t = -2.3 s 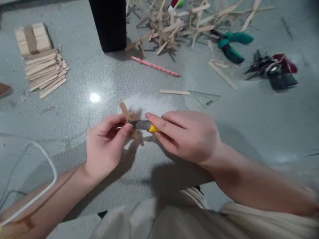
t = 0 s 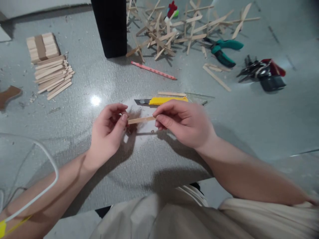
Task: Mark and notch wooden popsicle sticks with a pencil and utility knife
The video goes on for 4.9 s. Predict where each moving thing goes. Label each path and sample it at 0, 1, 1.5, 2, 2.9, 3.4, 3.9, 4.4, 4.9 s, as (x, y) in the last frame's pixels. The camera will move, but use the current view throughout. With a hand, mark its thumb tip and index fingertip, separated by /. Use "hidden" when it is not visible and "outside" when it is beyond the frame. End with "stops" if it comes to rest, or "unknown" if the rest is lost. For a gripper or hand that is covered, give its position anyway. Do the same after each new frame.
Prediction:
popsicle stick with a slot: (142, 120) (135, 126) (115, 112) (112, 111) (109, 111) (107, 111) (109, 103) (111, 94) (112, 84)
plain popsicle stick: (172, 94) (172, 94) (172, 94) (178, 85) (154, 101) (141, 109) (151, 117) (151, 118) (155, 104)
left hand: (127, 116)/(127, 110) (134, 125)/(132, 126) (118, 114)/(113, 107) (115, 113)/(109, 105) unknown
right hand: (155, 116)/(153, 119) (176, 91)/(169, 97) (174, 94)/(173, 95) (170, 86)/(171, 79) (145, 91)/(147, 79) (136, 120)/(133, 111) (144, 125)/(139, 115) (144, 124)/(140, 115) (151, 111)/(147, 105)

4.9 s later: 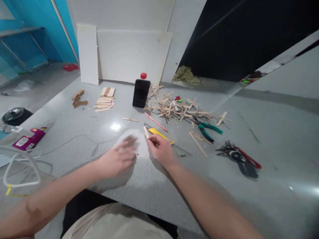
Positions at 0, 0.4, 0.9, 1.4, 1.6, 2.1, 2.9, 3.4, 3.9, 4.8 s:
plain popsicle stick: (147, 135) (147, 135) (145, 134) (134, 141) (134, 141) (137, 141) (138, 138) stops
pink pencil: (156, 122) (156, 122) (156, 122) (156, 122) (156, 122) (155, 120) (157, 121) (158, 122) (164, 124) (166, 138)
clear plastic triangle ruler: (182, 151) (182, 151) (182, 151) (182, 151) (182, 151) (180, 158) (176, 168) (172, 173) hidden hidden
left hand: (130, 165)/(136, 166) (106, 117)/(106, 119) (109, 120)/(107, 121) (117, 127)/(116, 120) (119, 133)/(120, 126) (134, 150)/(137, 142) (177, 169)/(178, 159) (169, 171)/(172, 164) unknown
right hand: (145, 140)/(146, 136) (149, 141)/(149, 141) (147, 141)/(147, 141) (142, 145)/(139, 142) (147, 142)/(143, 140) (160, 132)/(157, 129) (161, 130)/(161, 125) (164, 131)/(164, 126) (168, 128)/(170, 123) (146, 136)/(148, 137)

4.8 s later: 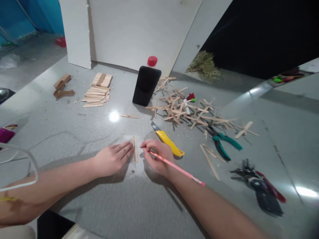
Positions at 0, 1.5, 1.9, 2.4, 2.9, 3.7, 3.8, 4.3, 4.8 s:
pink pencil: (174, 166) (160, 184) (158, 176) (158, 170) (172, 155) (169, 150) stops
left hand: (126, 158)/(134, 150) (134, 161)/(136, 150) (133, 158)/(138, 147) (133, 157)/(137, 148) (133, 157)/(137, 148) (135, 159)/(138, 148) stops
right hand: (144, 150)/(148, 153) (142, 156)/(137, 156) (143, 156)/(137, 155) (144, 154)/(138, 154) (152, 146)/(150, 145) (145, 148)/(150, 150) (145, 148)/(150, 151) (145, 149)/(147, 150) (145, 148)/(151, 151)

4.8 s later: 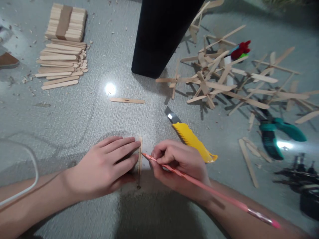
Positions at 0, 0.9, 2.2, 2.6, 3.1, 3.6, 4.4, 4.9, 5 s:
pink pencil: (208, 189) (211, 189) (211, 186) stops

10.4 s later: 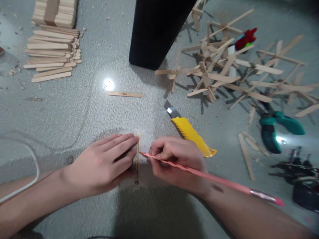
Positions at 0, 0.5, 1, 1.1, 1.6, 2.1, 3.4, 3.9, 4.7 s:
pink pencil: (210, 177) (223, 187) (214, 190) (196, 196) (171, 197) (173, 196) (174, 192) (174, 193) (213, 183)
clear plastic triangle ruler: (133, 167) (133, 168) (134, 168) (134, 168) (138, 162) (141, 156) (141, 155) (142, 155) (144, 154)
left hand: (132, 166)/(139, 151) (133, 169)/(137, 152) (136, 172)/(138, 152) (137, 173)/(139, 149) (137, 177)/(138, 145) (130, 159)/(138, 150) (128, 157)/(138, 149) (133, 165)/(136, 152) (141, 178)/(142, 157)
right hand: (151, 155)/(162, 166) (159, 151)/(161, 156) (161, 153)/(157, 158) (157, 159)/(149, 165) (148, 163)/(143, 163) (149, 158)/(146, 162) (150, 155)/(148, 162) (150, 159)/(146, 161) (159, 146)/(152, 151)

